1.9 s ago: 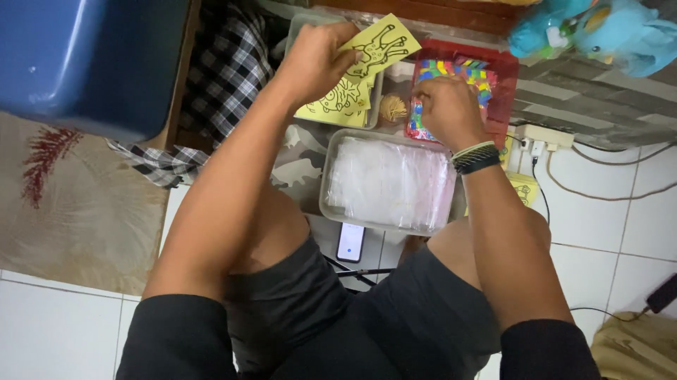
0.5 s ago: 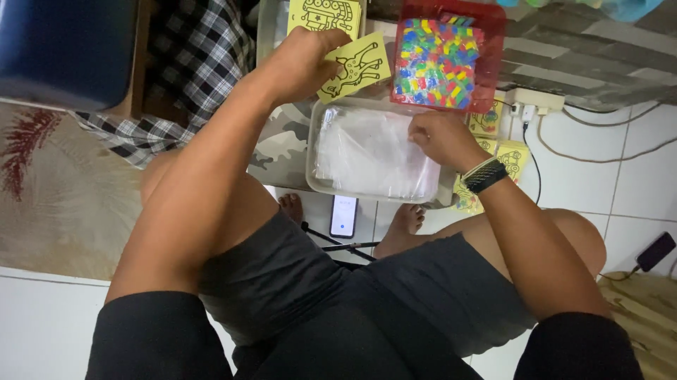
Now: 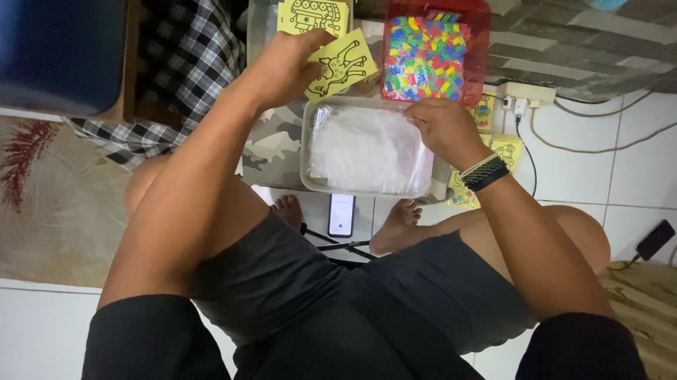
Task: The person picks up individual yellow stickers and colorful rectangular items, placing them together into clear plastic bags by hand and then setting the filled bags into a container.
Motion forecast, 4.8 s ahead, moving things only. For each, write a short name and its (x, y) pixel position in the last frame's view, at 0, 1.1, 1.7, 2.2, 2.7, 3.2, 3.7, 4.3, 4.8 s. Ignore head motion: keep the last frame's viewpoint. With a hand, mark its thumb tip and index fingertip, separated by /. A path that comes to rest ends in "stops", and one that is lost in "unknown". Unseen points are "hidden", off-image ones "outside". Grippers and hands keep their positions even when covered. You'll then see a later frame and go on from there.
yellow deer sticker card: (341, 65) (379, 93) (377, 63) (376, 90) (396, 38) (401, 32) (399, 55) outside outside
clear plastic bag: (370, 146) (383, 91) (408, 58) (384, 91) (392, 51) (389, 58) (383, 52) (398, 52) (402, 57)
thin wooden toothpick: hidden hidden (406, 48) hidden hidden hidden (386, 50) (387, 52) (391, 59)
left hand: (313, 71)/(327, 44) (377, 97)/(382, 87) (374, 64)/(377, 63) (382, 95)/(385, 89) (386, 56)/(386, 47) (374, 74)/(380, 54) (380, 38)/(382, 27) (375, 55)/(376, 44) (380, 62)/(380, 54)
right hand: (416, 119)/(409, 116) (407, 64)/(399, 64) (423, 43)/(426, 32) (386, 83)/(384, 71) (422, 40)/(424, 30) (396, 62)/(408, 30) (419, 34)/(421, 35) (487, 5)/outside (499, 2)/outside

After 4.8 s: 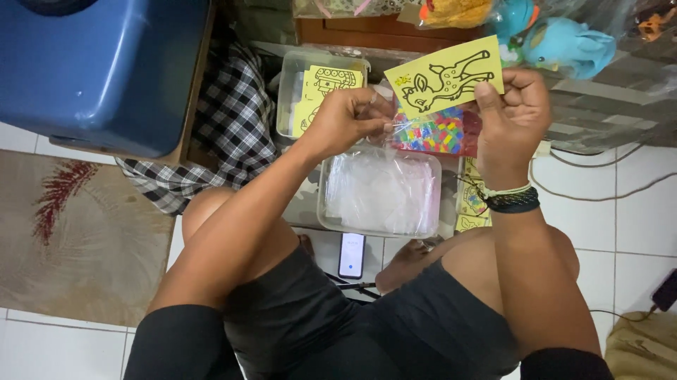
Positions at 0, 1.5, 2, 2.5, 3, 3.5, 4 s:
yellow deer sticker card: (444, 78) (429, 88) (487, 63) (404, 127) (403, 144) (413, 119) (406, 126)
clear plastic bag: (407, 125) (408, 125) (413, 114) (397, 134) (390, 143) (407, 129) (398, 117)
left hand: (389, 126)/(389, 120) (389, 129)/(393, 119) (388, 122)/(389, 115) (391, 131)/(396, 117) (391, 118)/(394, 109) (405, 147)/(410, 111) (384, 107)/(393, 104)
right hand: (482, 86)/(499, 77) (462, 96)/(480, 72) (520, 72)/(525, 60) (421, 121)/(421, 118) (416, 125)/(416, 125) (417, 111)/(419, 117) (418, 114)/(413, 117)

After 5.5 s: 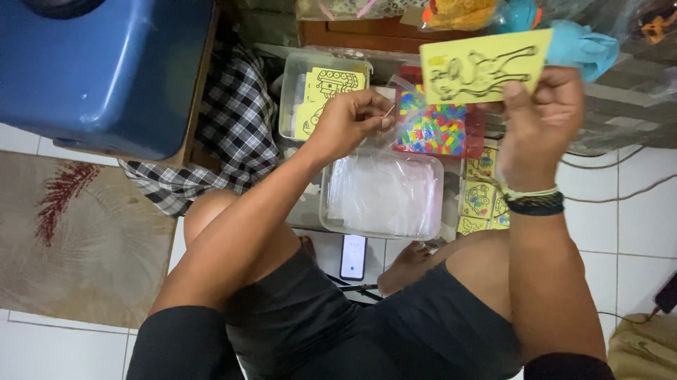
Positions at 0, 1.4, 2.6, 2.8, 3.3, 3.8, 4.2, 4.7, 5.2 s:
yellow deer sticker card: (483, 68) (458, 83) (435, 104) (429, 108) (451, 84) (451, 87) (428, 97) (405, 120) (393, 138)
clear plastic bag: (405, 108) (414, 120) (412, 127) (410, 128) (404, 126) (407, 118) (411, 116) (410, 115) (402, 126)
thin wooden toothpick: (388, 111) hidden hidden hidden (389, 125) (395, 122) hidden hidden hidden
left hand: (391, 122)/(392, 116) (391, 126)/(402, 108) (390, 125)/(401, 116) (389, 125)/(401, 111) (399, 163)/(409, 116) (393, 134)/(402, 121) (390, 133)/(396, 124) stops
right hand: (513, 84)/(535, 73) (488, 88)/(509, 61) (461, 101)/(471, 79) (446, 109)/(460, 79) (447, 107)/(493, 58) (471, 92)/(496, 63) (450, 105)/(468, 72) (436, 112)/(441, 99) (422, 122)/(423, 116)

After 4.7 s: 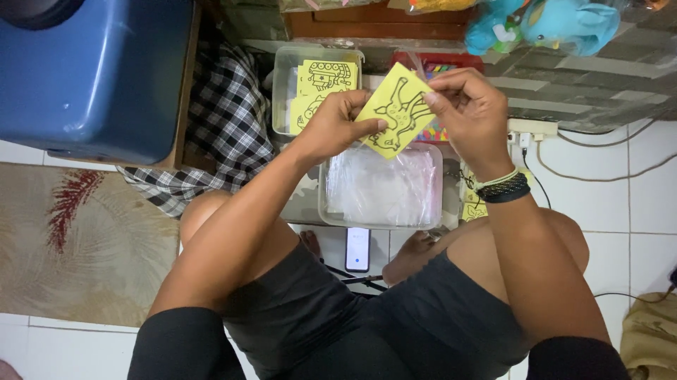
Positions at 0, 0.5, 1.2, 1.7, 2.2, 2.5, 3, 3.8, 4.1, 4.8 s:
yellow deer sticker card: (397, 111) (385, 130) (350, 100) (356, 102) (367, 109) (373, 115) (364, 117) (364, 110) (365, 114) (369, 121)
clear plastic bag: (401, 106) (394, 117) (358, 84) (361, 82) (377, 97) (385, 105) (379, 101) (379, 98) (382, 101) (379, 113)
strip of colorful rectangular pieces: hidden hidden hidden (431, 95) (458, 71) (428, 93) (452, 53) (415, 82) (413, 84) (394, 107)
left hand: (381, 128)/(382, 118) (383, 129)/(384, 116) (339, 98)/(342, 91) (346, 101)/(347, 94) (357, 109)/(356, 103) (361, 117)/(366, 108) (352, 116)/(354, 109) (352, 112)/(355, 101) (355, 113)/(359, 104) (362, 122)/(369, 108)
right hand: (428, 100)/(432, 87) (414, 112)/(414, 106) (434, 114)/(427, 108) (426, 113)/(421, 111) (478, 85)/(470, 77) (416, 95)/(423, 92) (471, 59)/(477, 20) (434, 74)/(440, 70) (433, 73)/(439, 72) (406, 100)/(406, 89)

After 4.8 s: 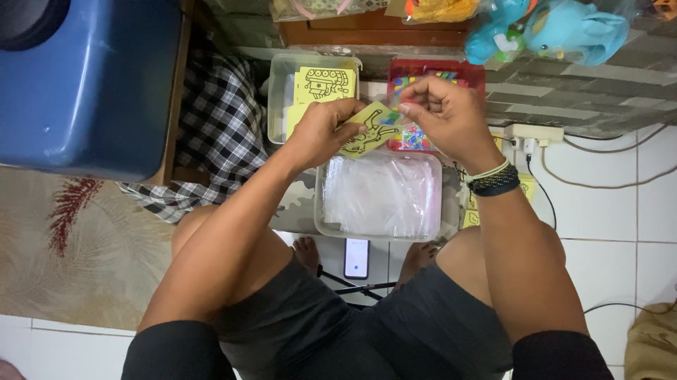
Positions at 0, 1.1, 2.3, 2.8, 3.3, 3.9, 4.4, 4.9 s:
yellow deer sticker card: (368, 130) (378, 109) (393, 96) (401, 91) (402, 100) (411, 99) (514, 108) (558, 190)
clear plastic bag: (379, 122) (383, 97) (399, 74) (404, 78) (404, 98) (411, 99) (514, 108) (558, 190)
strip of colorful rectangular pieces: (394, 116) (377, 119) (391, 109) (400, 104) (401, 111) (410, 117) (514, 121) (554, 200)
left hand: (361, 131)/(368, 116) (371, 85)/(375, 90) (386, 77)/(394, 57) (391, 73)/(398, 54) (391, 81)/(390, 75) (385, 83)/(379, 82) (392, 99)/(395, 94) (388, 130)/(393, 120)
right hand: (406, 108)/(406, 98) (410, 90)/(410, 90) (434, 62)/(459, 25) (435, 77)/(435, 65) (435, 88)/(436, 83) (440, 101)/(443, 92) (554, 103)/(564, 95) (579, 195)/(584, 199)

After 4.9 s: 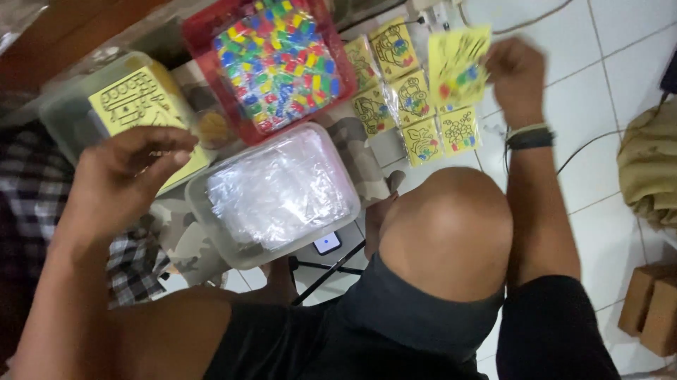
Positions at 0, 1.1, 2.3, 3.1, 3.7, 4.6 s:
yellow deer sticker card: (459, 66) (434, 86) hidden hidden hidden hidden
clear plastic bag: (459, 66) (434, 86) hidden hidden hidden hidden
strip of colorful rectangular pieces: (460, 81) (436, 99) hidden hidden hidden hidden
clear plastic bag: hidden hidden (274, 190) (185, 174) (139, 182) (191, 231)
left hand: (183, 160)/(185, 139) (229, 191)/(230, 171) (277, 191)/(260, 170) (162, 206)/(162, 210) (123, 161)/(129, 158) (202, 246)/(194, 220)
right hand: (485, 59)/(491, 63) (417, 91)/(419, 94) (277, 162)/(270, 147) (202, 143)/(175, 125) (124, 177)/(60, 120) (192, 210)/(185, 191)

